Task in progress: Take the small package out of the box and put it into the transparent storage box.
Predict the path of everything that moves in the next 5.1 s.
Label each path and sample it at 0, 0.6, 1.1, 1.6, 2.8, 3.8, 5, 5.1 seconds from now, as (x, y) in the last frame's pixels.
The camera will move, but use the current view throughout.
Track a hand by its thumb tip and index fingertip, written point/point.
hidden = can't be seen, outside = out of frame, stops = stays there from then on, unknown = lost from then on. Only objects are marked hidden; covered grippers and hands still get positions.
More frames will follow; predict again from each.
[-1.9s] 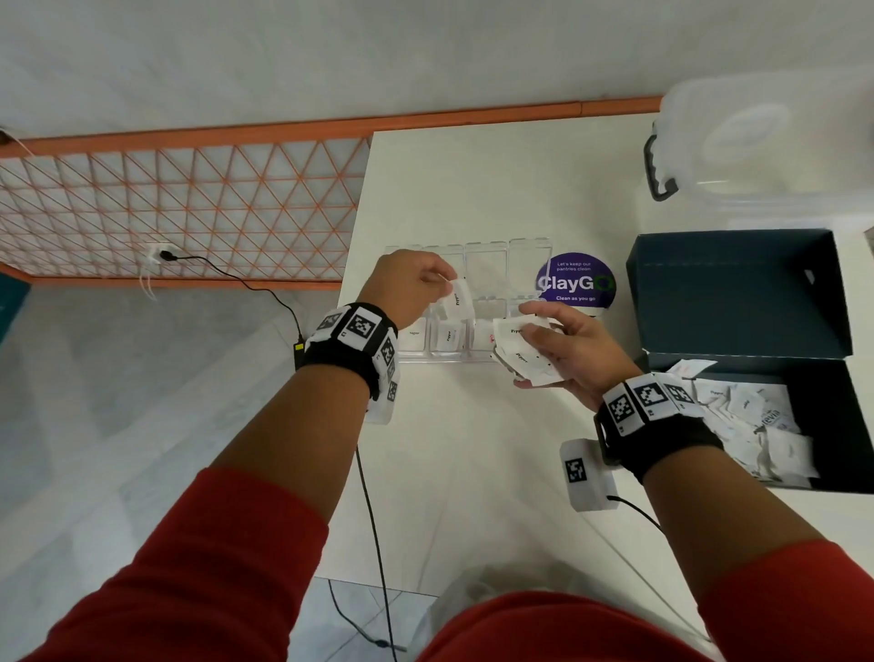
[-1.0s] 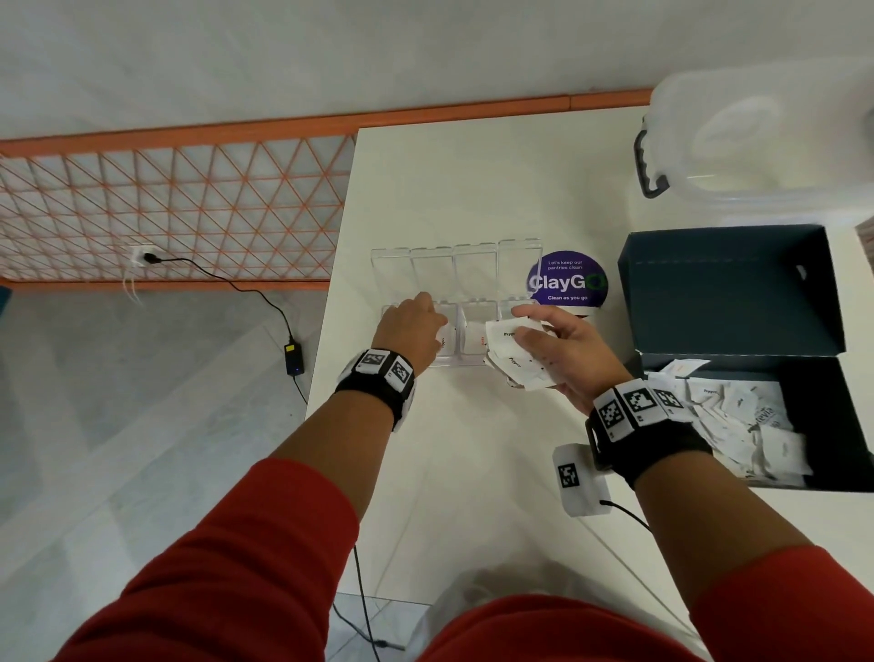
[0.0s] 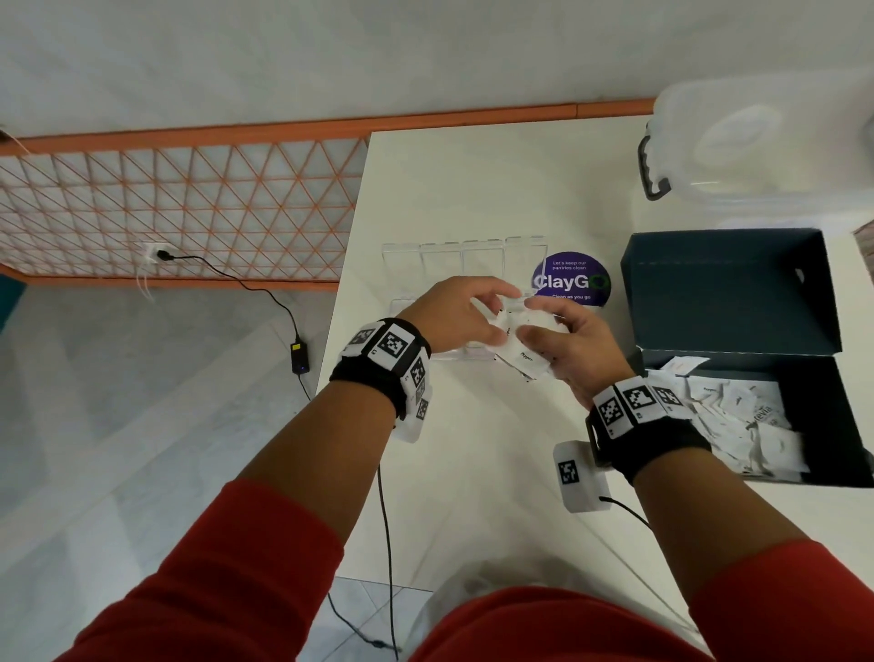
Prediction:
bunch of white sachets: (527, 343) (531, 339) (529, 343) (533, 339) (556, 329) (537, 341) (524, 345) (523, 346)
white sachet with dark print: (508, 315) (444, 316) (446, 330) hidden hidden hidden (446, 332) (446, 332)
white sugar sachet: hidden hidden hidden hidden (485, 296) (524, 301) (405, 321) (409, 324)
left hand: (508, 337)/(519, 301) (438, 299)/(443, 295) (440, 326)/(446, 314) (513, 338)/(511, 318) (467, 288)/(482, 277) (536, 307)/(520, 291) (394, 308)/(395, 297) (397, 317)/(403, 306)
right hand: (518, 334)/(523, 308) (522, 328)/(526, 305) (521, 332)/(526, 310) (524, 323)/(529, 298) (545, 326)/(554, 293) (524, 336)/(534, 301) (513, 337)/(525, 304) (513, 337)/(523, 305)

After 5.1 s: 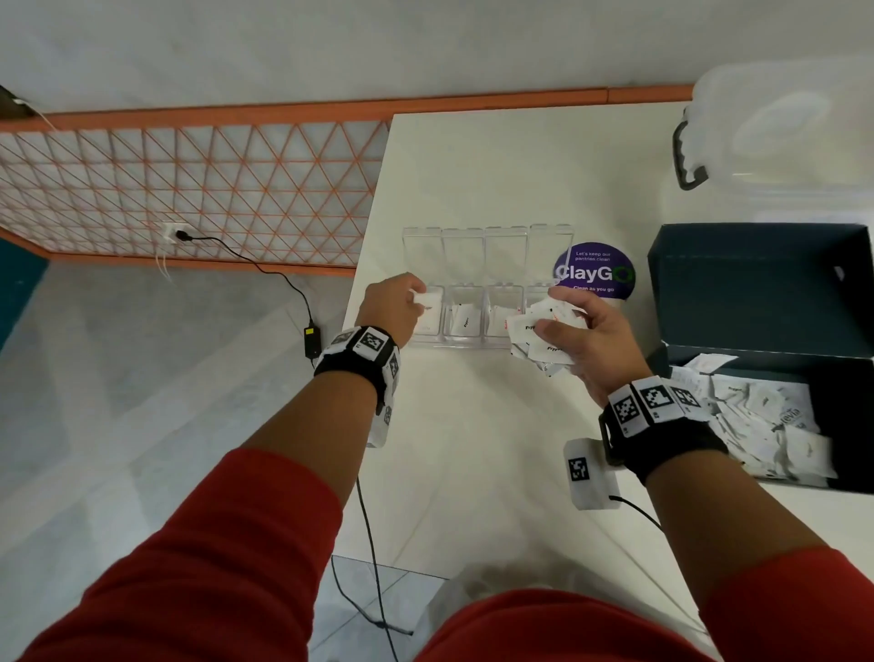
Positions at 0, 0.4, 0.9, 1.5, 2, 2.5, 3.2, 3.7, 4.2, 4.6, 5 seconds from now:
bunch of white sachets: (544, 336) (544, 333) (541, 334) (564, 334) (566, 336) (562, 335) (566, 331) (561, 337) (558, 332) stops
white pepper sachet: hidden hidden hidden (501, 288) (467, 298) (465, 318) hidden hidden hidden hidden hidden
white pepper sachet: hidden hidden hidden hidden hidden hidden hidden hidden (523, 303) (472, 280) (464, 317)
left hand: (415, 303)/(421, 291) (414, 317)/(423, 315) (457, 294)/(467, 296) (500, 292)/(517, 260) (461, 277)/(463, 275) (458, 299)/(467, 301) (567, 348)/(554, 312) (519, 323)/(535, 307) (506, 303)/(534, 294) (461, 282)/(461, 284) (448, 314)/(443, 318)
right hand: (534, 326)/(546, 294) (533, 324)/(547, 292) (532, 323)/(542, 291) (545, 326)/(557, 293) (551, 327)/(561, 295) (547, 326)/(557, 296) (547, 323)/(553, 293) (557, 319)/(558, 294) (541, 329)/(547, 296) stops

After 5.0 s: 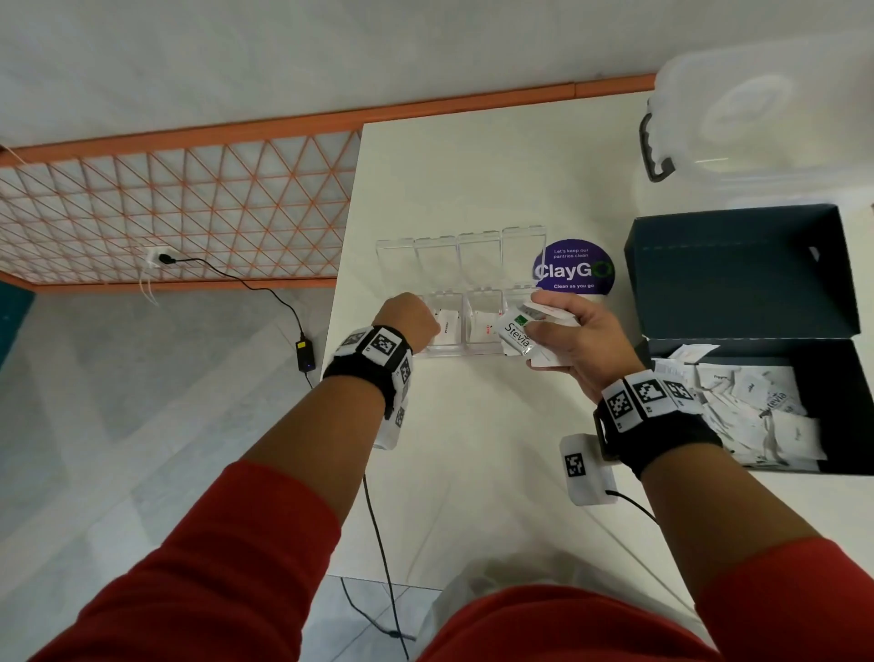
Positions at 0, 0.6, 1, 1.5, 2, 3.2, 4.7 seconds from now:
bunch of white sachets: (537, 333) (540, 332) (552, 335) (594, 333) (614, 325) (607, 327) (551, 333)
Stevia sachet: (518, 330) (517, 329) (527, 329) (538, 306) (519, 304) (525, 326) (520, 323)
white pepper sachet: hidden hidden hidden (559, 328) (582, 317) (570, 320) (441, 324)
left hand: (428, 323)/(425, 328) (438, 333)/(429, 347) (519, 308)/(509, 306) (534, 305)/(533, 293) (512, 302)/(513, 284) (527, 328)/(510, 334) (426, 301)/(439, 301)
right hand: (523, 330)/(527, 301) (526, 329)/(528, 300) (535, 326)/(539, 297) (581, 312)/(585, 293) (607, 304)/(611, 287) (593, 305)/(596, 290) (539, 313)/(538, 296)

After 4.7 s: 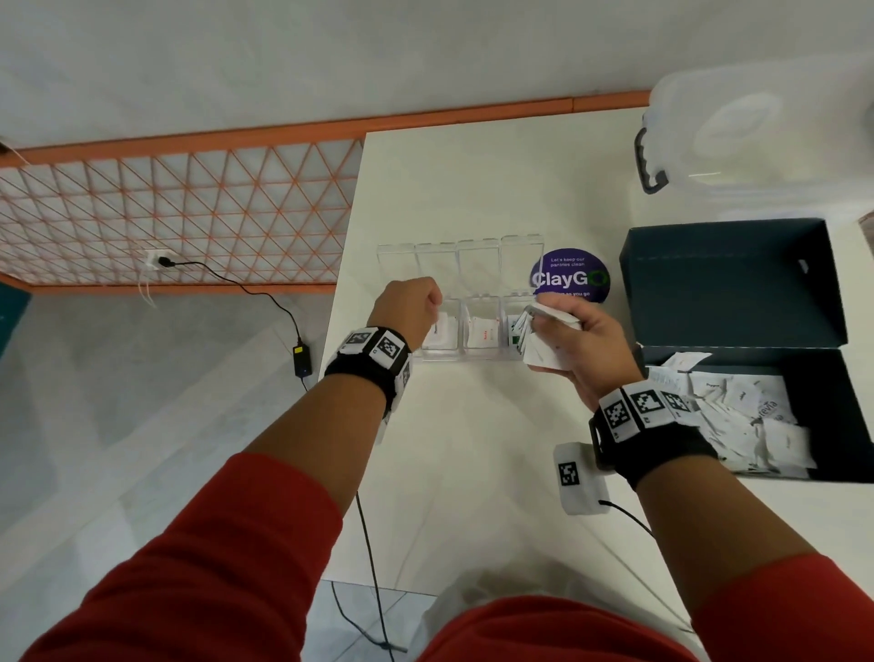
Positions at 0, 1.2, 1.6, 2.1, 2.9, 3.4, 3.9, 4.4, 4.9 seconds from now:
bunch of white sachets: (546, 338) (527, 359) (527, 363) (545, 346) (547, 349) (566, 343) (551, 334) (561, 332) (567, 334)
white sachet with red print: hidden hidden (523, 308) (503, 302) (475, 313) (487, 332) hidden hidden hidden
white sachet with red print: hidden hidden hidden hidden hidden (575, 352) (542, 340) (512, 298) (484, 314)
left hand: (425, 306)/(438, 306) (527, 329)/(524, 306) (521, 322)/(522, 293) (486, 319)/(484, 308) (468, 293)/(471, 287) (480, 318)/(482, 310) (553, 339)/(538, 304) (521, 315)/(526, 267) (475, 301)/(481, 295)
right hand: (535, 319)/(535, 303) (515, 340)/(509, 317) (524, 348)/(515, 337) (540, 343)/(538, 330) (538, 340)/(537, 319) (568, 325)/(536, 315) (540, 322)/(533, 285) (544, 324)/(546, 290) (551, 328)/(551, 299)

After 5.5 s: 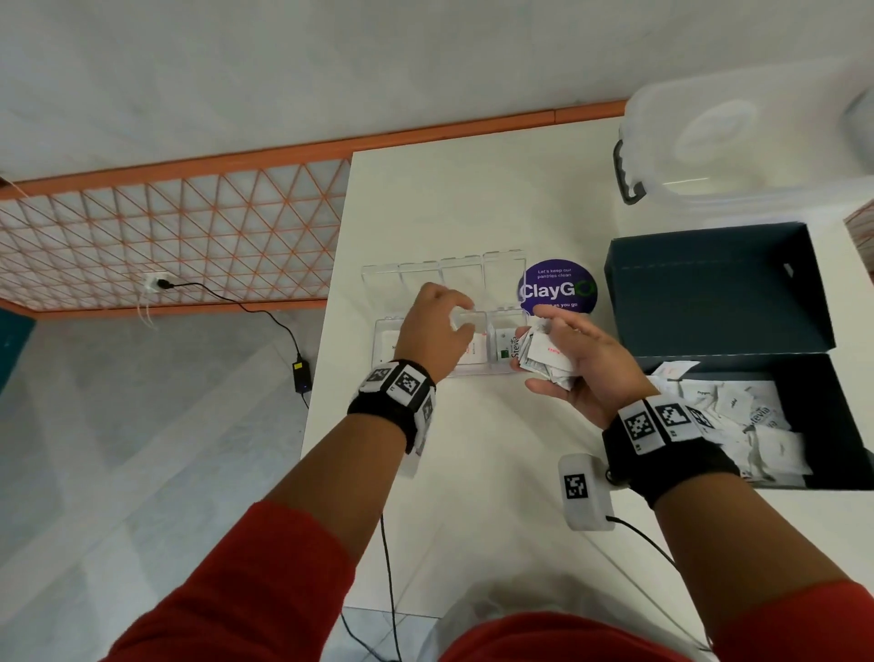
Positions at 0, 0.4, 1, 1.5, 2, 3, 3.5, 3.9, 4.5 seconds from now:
bunch of white sachets: (545, 352) (542, 350) (538, 346) (547, 349) (546, 355) (546, 350) (555, 328) (558, 333) (549, 345)
white sachet with red print: (550, 349) (529, 345) (515, 333) (466, 326) (474, 348) hidden hidden hidden hidden
white sachet with red print: hidden hidden hidden hidden hidden (507, 359) (485, 335) (465, 335) (482, 353)
left hand: (470, 322)/(471, 305) (539, 356)/(519, 330) (498, 324)/(496, 316) (455, 312)/(455, 307) (461, 338)/(466, 333) (496, 359)/(514, 317) (485, 332)/(506, 307) (453, 316)/(459, 313) (486, 325)/(494, 319)
right hand: (546, 322)/(531, 311) (529, 335)/(526, 310) (514, 351)/(520, 309) (538, 346)/(539, 316) (542, 363)/(537, 320) (519, 363)/(529, 327) (527, 338)/(541, 308) (534, 338)/(547, 312) (547, 349)/(541, 323)

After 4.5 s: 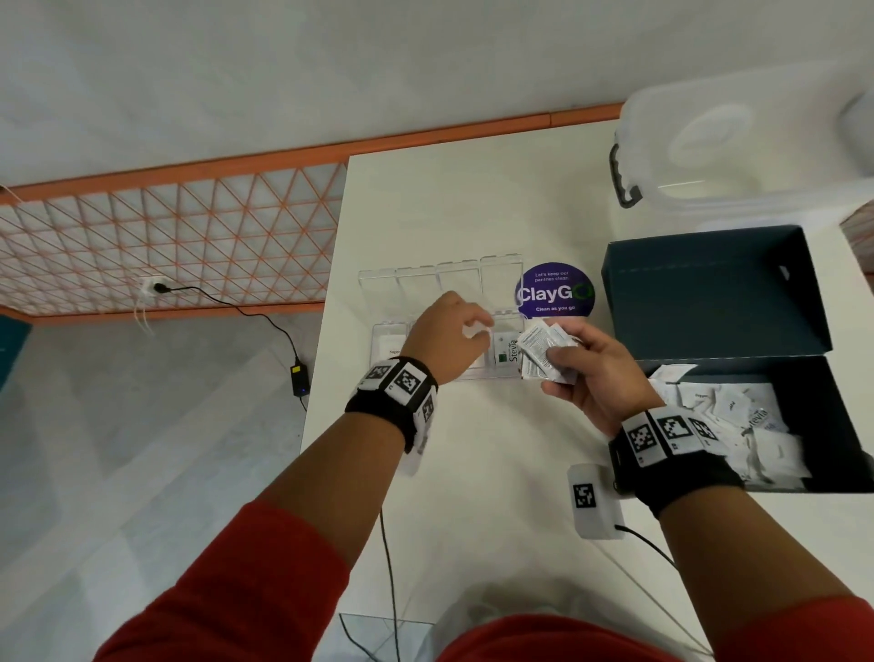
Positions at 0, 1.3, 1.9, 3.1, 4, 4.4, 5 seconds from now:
bunch of white sachets: (546, 349) (570, 354) (575, 354) (559, 364) (562, 372) (565, 370) (573, 356)
Stevia sachet: hidden (503, 325) (510, 348) hidden (516, 351) hidden hidden
Stevia sachet: hidden hidden hidden (514, 358) (497, 339) (508, 342) hidden
left hand: (483, 329)/(491, 323) (504, 303)/(504, 298) (512, 328)/(515, 323) (503, 342)/(507, 329) (493, 311)/(507, 311) (504, 316)/(516, 317) (550, 349)/(543, 339)
right hand: (545, 353)/(538, 327) (558, 350)/(561, 333) (562, 349)/(565, 332) (547, 367)/(545, 349) (567, 374)/(541, 350) (567, 373)/(547, 348) (560, 354)/(562, 344)

